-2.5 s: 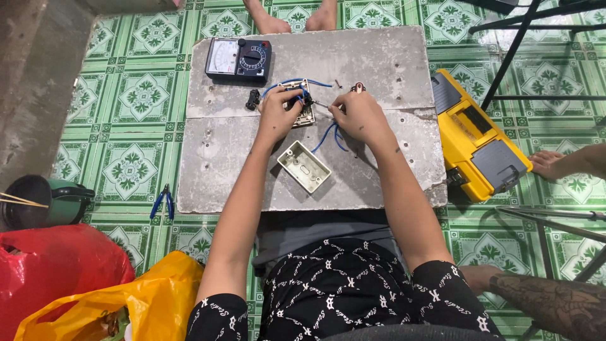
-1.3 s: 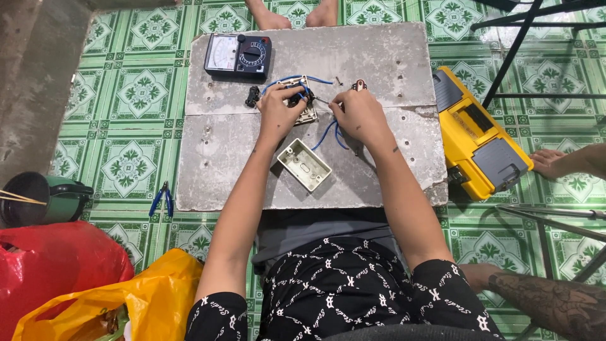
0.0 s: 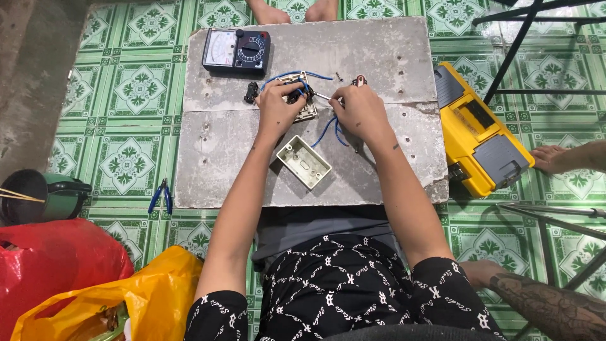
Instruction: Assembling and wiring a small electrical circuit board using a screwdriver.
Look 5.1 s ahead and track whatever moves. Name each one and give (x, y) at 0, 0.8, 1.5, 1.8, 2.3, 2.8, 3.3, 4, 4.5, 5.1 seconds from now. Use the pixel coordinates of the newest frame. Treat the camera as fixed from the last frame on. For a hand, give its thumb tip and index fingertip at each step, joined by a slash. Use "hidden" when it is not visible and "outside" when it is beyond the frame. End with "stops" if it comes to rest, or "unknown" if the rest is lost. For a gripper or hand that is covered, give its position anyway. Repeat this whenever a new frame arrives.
metal screwdriver shaft: (343, 103) (344, 101) (340, 94) (345, 92) (350, 101) (350, 103) (355, 100) stops

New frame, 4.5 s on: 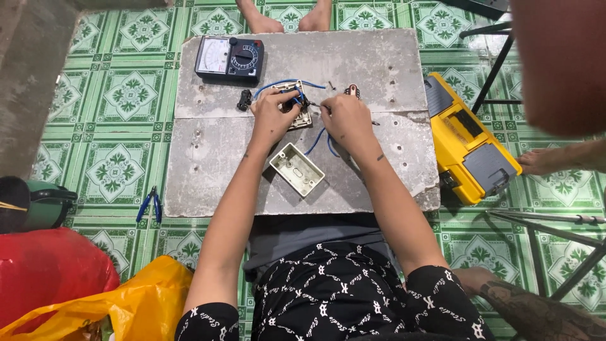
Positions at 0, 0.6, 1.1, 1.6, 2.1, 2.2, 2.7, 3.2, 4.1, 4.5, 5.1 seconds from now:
metal screwdriver shaft: (344, 114) (344, 112) (345, 113) (344, 115) (344, 115) (344, 115) (355, 107) (367, 98) (369, 111) (369, 118) (369, 118)
black socket module: (294, 103) (296, 105) (294, 104) (294, 106) (294, 106) (294, 106) (291, 105) (295, 107) (297, 108) (299, 109) (305, 108)
right hand: (328, 109)/(323, 107) (326, 111)/(324, 102) (329, 109)/(327, 109) (327, 112)/(324, 110) (329, 113)/(324, 106) (329, 113)/(324, 105) (336, 102)/(336, 97) (363, 91)/(365, 86) (345, 91)/(341, 84) (320, 117)/(316, 113) (315, 113)/(317, 110)

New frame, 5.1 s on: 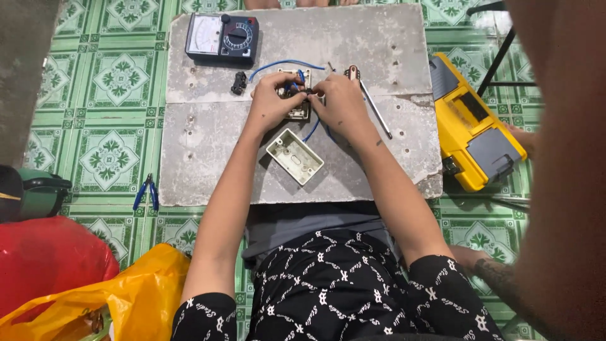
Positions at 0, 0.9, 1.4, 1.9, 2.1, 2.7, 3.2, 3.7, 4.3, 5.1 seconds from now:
cream socket faceplate: (295, 95) (283, 68) (283, 69) (291, 74) (289, 75) (295, 80) (298, 78) (275, 67) stops
black socket module: (303, 93) (320, 80) (323, 83) (324, 83) (322, 87) (321, 90) (321, 91) (323, 84) (318, 70) (314, 77)
long blue wire: (286, 62) (289, 43) (293, 44) (304, 50) (301, 51) (296, 53) (300, 52) (280, 42) stops
small brass terminal: hidden hidden hidden hidden hidden hidden (272, 84) (313, 115) (316, 101) (320, 102)
left hand: (304, 97)/(302, 81) (284, 77)/(287, 71) (274, 81)/(271, 51) (281, 78)/(266, 69) (289, 88)/(282, 77) (284, 95)/(279, 90) (282, 92)/(275, 85) (311, 121)/(312, 114) (310, 102)/(310, 88) (311, 90)/(309, 55)
right hand: (314, 98)/(316, 94) (330, 89)/(328, 77) (334, 91)/(335, 83) (333, 88)/(331, 79) (331, 93)/(329, 83) (331, 95)/(329, 86) (331, 96)/(329, 87) (334, 89)/(331, 81) (329, 75)/(326, 66) (327, 80)/(317, 72)

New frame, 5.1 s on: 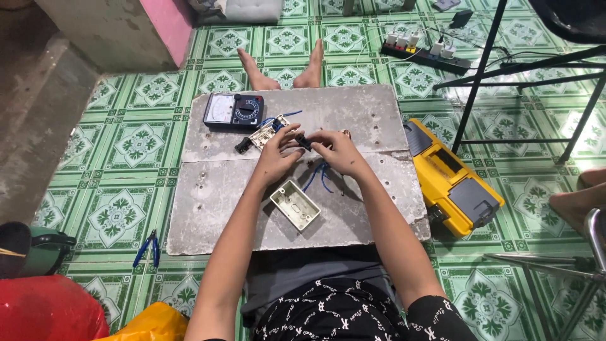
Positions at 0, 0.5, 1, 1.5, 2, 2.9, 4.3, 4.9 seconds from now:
metal screwdriver shaft: hidden hidden (364, 162) (367, 155) (366, 135) (327, 150) stops
black socket module: (304, 142) (296, 144) (289, 140) (289, 141) (289, 141) (283, 138) (287, 144) (287, 145)
left hand: (302, 153)/(299, 125) (300, 155)/(304, 133) (294, 149)/(294, 134) (294, 150)/(295, 137) (293, 151)/(295, 137) (289, 145)/(292, 132) (291, 150)/(296, 137) (290, 151)/(296, 138)
right hand: (315, 144)/(307, 138) (339, 126)/(347, 116) (359, 140)/(362, 136) (357, 153)/(366, 153) (361, 132)/(362, 130) (322, 143)/(319, 149) (319, 151)/(317, 149) (319, 149)/(319, 149)

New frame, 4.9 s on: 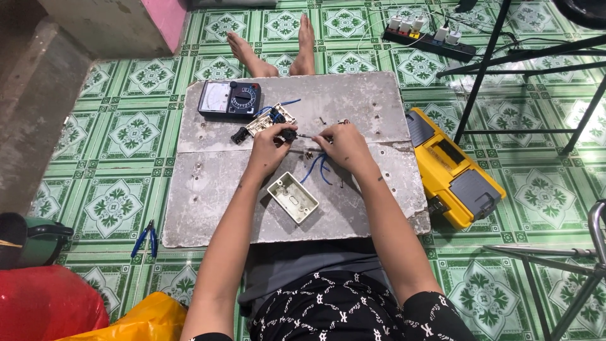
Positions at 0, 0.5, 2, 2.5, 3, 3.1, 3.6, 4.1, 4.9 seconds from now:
metal screwdriver shaft: (326, 141) (326, 143) (331, 139) (331, 140) (330, 141) (329, 141) (321, 145) (363, 118) (367, 121)
black socket module: (287, 135) (289, 137) (291, 142) (289, 142) (291, 142) (292, 141) (299, 141) (351, 113) (362, 117)
left hand: (290, 142)/(297, 128) (290, 143)/(298, 129) (293, 150)/(300, 138) (300, 151)/(297, 138) (304, 153)/(300, 137) (304, 151)/(300, 135) (303, 151)/(301, 130) (282, 138)/(281, 134) (283, 136)/(286, 134)
right hand: (320, 140)/(320, 140) (320, 146)/(320, 141) (323, 141)/(323, 137) (323, 143)/(322, 138) (322, 142)/(321, 138) (322, 143)/(322, 138) (306, 150)/(305, 137) (352, 125)/(355, 110) (355, 119)/(360, 114)

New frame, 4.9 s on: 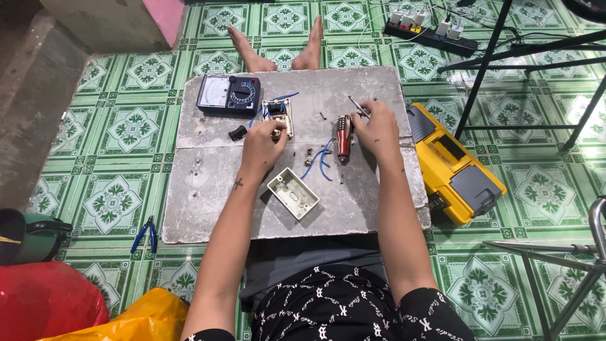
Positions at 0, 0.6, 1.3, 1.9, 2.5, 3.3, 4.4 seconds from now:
metal screwdriver shaft: (367, 117) (326, 119) (322, 139) (314, 142) (307, 140) (322, 129) (321, 136)
left hand: (282, 133)/(286, 130) (270, 131)/(264, 101) (264, 130)/(268, 108) (271, 129)/(274, 123) (270, 122)/(270, 127) (255, 115)/(254, 118) (280, 126)/(277, 123)
right hand: (355, 115)/(361, 109) (331, 119)/(321, 112) (314, 138)/(309, 133) (313, 144)/(310, 139) (315, 144)/(310, 139) (319, 132)/(315, 126) (319, 136)/(317, 132)

